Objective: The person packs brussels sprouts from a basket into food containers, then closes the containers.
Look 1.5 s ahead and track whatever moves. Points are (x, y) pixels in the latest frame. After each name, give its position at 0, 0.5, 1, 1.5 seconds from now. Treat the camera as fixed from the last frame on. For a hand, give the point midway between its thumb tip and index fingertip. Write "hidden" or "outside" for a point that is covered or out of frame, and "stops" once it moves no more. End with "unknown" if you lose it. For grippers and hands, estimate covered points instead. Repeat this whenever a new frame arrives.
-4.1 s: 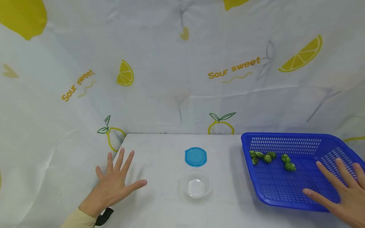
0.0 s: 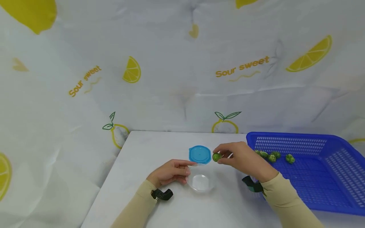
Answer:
round green brussels sprout: (217, 157) (197, 169) (196, 174) (195, 175)
right hand: (220, 160) (201, 171) (200, 177) (199, 178)

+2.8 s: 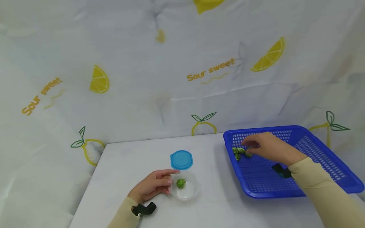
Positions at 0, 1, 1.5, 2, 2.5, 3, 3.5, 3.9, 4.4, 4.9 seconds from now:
leafy light green brussels sprout: hidden (263, 151) (263, 151) (266, 153) (231, 158) (192, 177) (182, 186) (180, 190) (180, 193) (181, 194)
right hand: (249, 151) (267, 152) (268, 153) (270, 155) (232, 162) (194, 182) (184, 191) (182, 194) (184, 192) (226, 158)

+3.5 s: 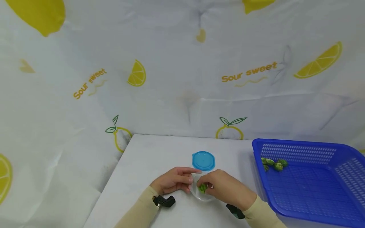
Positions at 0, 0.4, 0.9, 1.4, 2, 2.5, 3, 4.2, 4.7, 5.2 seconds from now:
dark green brussels sprout: (283, 163) (283, 163) (283, 163) (283, 163) (283, 163) (283, 163) (284, 163) (286, 159) (239, 159) (213, 174)
right hand: (206, 192) (204, 195) (206, 194) (255, 167) (296, 162) (295, 164) (292, 165) (293, 161) (245, 162) (218, 176)

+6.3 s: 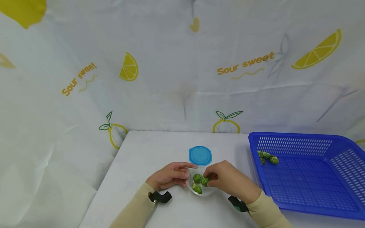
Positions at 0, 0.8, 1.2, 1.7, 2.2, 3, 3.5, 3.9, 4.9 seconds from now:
dark green brussels sprout: (205, 181) (205, 184) (204, 185) (205, 187) stops
right hand: (209, 185) (210, 188) (210, 189) (209, 190) (226, 176) (281, 156) (280, 160) (280, 161) (282, 157)

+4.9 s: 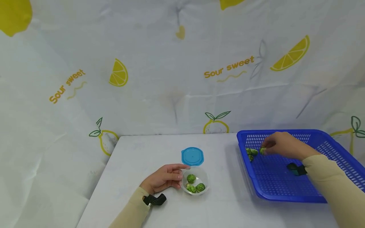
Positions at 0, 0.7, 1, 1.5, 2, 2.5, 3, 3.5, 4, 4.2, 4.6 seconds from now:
yellow-green brussels sprout: (263, 151) (226, 150) (207, 159) (199, 171) (200, 172) (200, 172) (199, 179) stops
right hand: (267, 152) (230, 152) (211, 162) (203, 173) (204, 174) (204, 175) (205, 175) (234, 157) (259, 149) (261, 148) (262, 151)

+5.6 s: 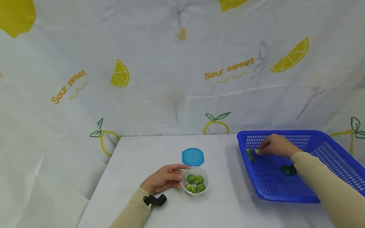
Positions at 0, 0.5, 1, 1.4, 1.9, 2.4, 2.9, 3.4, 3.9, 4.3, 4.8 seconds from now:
pale oblong brussels sprout: (258, 152) (262, 152) (224, 155) (200, 170) (195, 183) (195, 185) (193, 188) stops
right hand: (264, 154) (267, 155) (229, 158) (205, 173) (199, 187) (199, 189) (198, 189) (218, 174) (255, 151) (260, 156) (257, 159)

